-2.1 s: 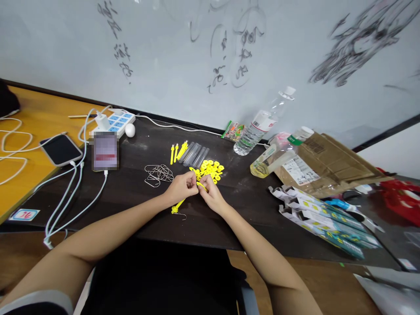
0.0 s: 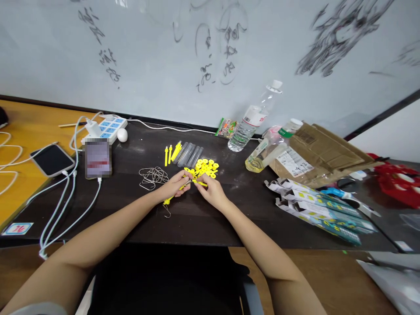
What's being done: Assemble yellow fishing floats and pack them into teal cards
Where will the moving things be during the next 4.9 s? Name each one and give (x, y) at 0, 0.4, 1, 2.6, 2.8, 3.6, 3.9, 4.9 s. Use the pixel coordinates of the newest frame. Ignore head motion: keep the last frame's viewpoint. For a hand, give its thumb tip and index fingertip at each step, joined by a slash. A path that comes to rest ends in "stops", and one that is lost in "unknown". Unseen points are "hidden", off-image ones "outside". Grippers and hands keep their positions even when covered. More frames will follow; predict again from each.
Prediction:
yellow float stem with wire hook: (180, 189) (182, 188) (186, 193) (175, 195) (176, 197) (179, 194) (180, 193) (187, 186)
clear plastic tube: (198, 157) (198, 157) (198, 157) (203, 150) (206, 141) (214, 158) (211, 160) (212, 162)
left hand: (192, 177)/(192, 179) (192, 178)/(194, 183) (195, 182)/(196, 191) (188, 178)/(190, 183) (191, 179)/(190, 183) (197, 184)/(193, 191) (194, 183)/(192, 184) (195, 182)/(189, 190)
right hand: (196, 184)/(197, 185) (202, 181)/(200, 181) (203, 182)/(201, 183) (209, 138)/(214, 137) (218, 130)/(221, 128) (205, 170)/(206, 162) (197, 177)/(199, 167) (200, 175)/(200, 170)

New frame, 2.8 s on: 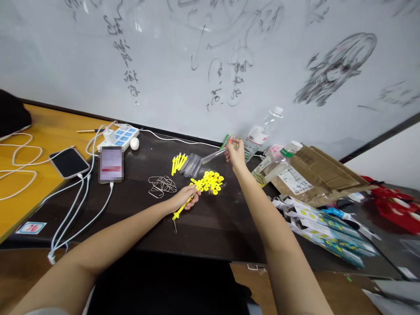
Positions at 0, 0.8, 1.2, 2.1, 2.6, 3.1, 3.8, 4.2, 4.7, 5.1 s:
yellow float stem with wire hook: (184, 206) (188, 203) (188, 202) (196, 196) (202, 192) (203, 194) (210, 187) (216, 185) stops
clear plastic tube: (214, 155) (223, 171) (220, 173) (221, 174) (225, 178) (223, 187) (231, 178) (236, 175) stops
left hand: (199, 190)/(199, 193) (206, 195)/(201, 201) (203, 193)/(201, 195) (204, 193)/(197, 200) (202, 192)/(199, 196) (198, 187)/(197, 187) (200, 184)/(202, 188) (205, 195)/(204, 189) (207, 198)/(202, 195) (206, 194)/(202, 197)
right hand: (226, 146)/(228, 144) (214, 182)/(215, 174) (207, 188)/(208, 178) (210, 187)/(209, 181) (208, 187)/(207, 185) (199, 197)/(198, 191) (210, 186)/(211, 184) (217, 181)/(219, 181) stops

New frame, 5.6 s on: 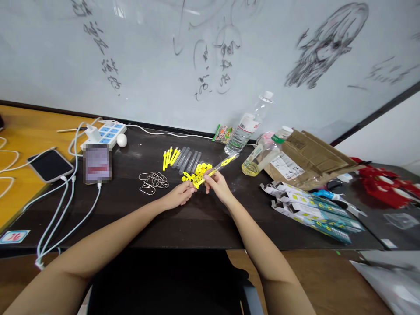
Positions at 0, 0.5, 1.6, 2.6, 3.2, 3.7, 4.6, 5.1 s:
yellow float stem with wire hook: (209, 176) (208, 175) (207, 178) (195, 170) (189, 172) stops
clear plastic tube: (220, 166) (216, 166) (214, 170) (200, 168) (192, 172) stops
left hand: (197, 189)/(194, 192) (197, 189)/(193, 191) (196, 192)/(191, 194) (180, 171)/(176, 181) (176, 168)/(172, 177) stops
right hand: (204, 177)/(205, 176) (198, 182)/(200, 180) (196, 186)/(198, 186) (223, 167)/(222, 166) (218, 176)/(215, 176) (208, 187)/(207, 185) (209, 181)/(212, 183) (220, 175)/(223, 175)

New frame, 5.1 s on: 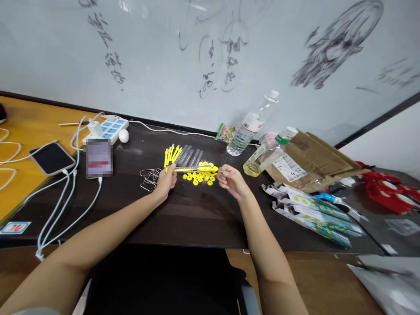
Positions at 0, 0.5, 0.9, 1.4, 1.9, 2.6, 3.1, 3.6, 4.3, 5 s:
yellow float stem with wire hook: (190, 169) (191, 172) (191, 171) (192, 172) (192, 172) (199, 172) (201, 174) (203, 176) (190, 182) (193, 186)
clear plastic tube: (193, 169) (195, 172) (194, 171) (195, 172) (196, 172) (202, 171) (204, 172) (209, 172) (200, 177) (206, 182)
left hand: (177, 164)/(171, 175) (179, 164)/(172, 177) (179, 164)/(172, 177) (180, 165)/(173, 177) (182, 165)/(175, 176) (188, 169)/(183, 181) (189, 173)/(186, 185) (195, 186)/(193, 191) (170, 163)/(182, 175) (173, 164)/(186, 174)
right hand: (222, 174)/(224, 174) (221, 175)/(222, 175) (221, 175)/(222, 175) (218, 175)/(219, 174) (216, 174)/(218, 171) (221, 168)/(222, 165) (217, 169)/(214, 165) (218, 168)/(217, 160) (206, 175)/(202, 170) (190, 189)/(187, 186)

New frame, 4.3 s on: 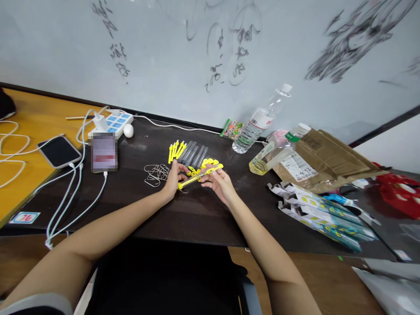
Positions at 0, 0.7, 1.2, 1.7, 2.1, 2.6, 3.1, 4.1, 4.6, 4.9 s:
yellow float stem with wire hook: (195, 179) (198, 183) (203, 181) (218, 174) (218, 174) (215, 175) (205, 166) (199, 167) stops
clear plastic tube: (205, 173) (211, 178) (218, 179) (231, 171) (230, 167) (225, 169) (208, 164) (202, 167) stops
left hand: (175, 159)/(186, 171) (178, 159)/(191, 170) (186, 163)/(193, 170) (202, 181)/(196, 188) (200, 183)/(197, 193) (197, 185)/(202, 185) (190, 168)/(188, 179) (183, 165)/(178, 173) stops
right hand: (212, 172)/(207, 167) (194, 185)/(191, 183) (198, 183)/(199, 180) (213, 175)/(213, 172) (209, 175)/(208, 174) (204, 178)/(203, 178) (219, 168)/(217, 163) (236, 160)/(236, 162) (233, 163)/(233, 162) (230, 164)/(229, 164)

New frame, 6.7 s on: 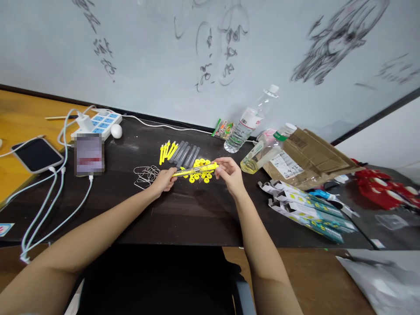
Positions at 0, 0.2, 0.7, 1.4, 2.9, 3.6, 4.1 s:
left hand: (177, 169)/(172, 179) (177, 168)/(172, 179) (179, 168)/(177, 180) (185, 177)/(191, 175) (185, 173)/(184, 176) stops
right hand: (217, 168)/(217, 162) (217, 167)/(216, 163) (215, 165)/(215, 164) (214, 164)/(215, 167) (205, 177)/(205, 176) (213, 167)/(212, 167) (212, 167)/(213, 169)

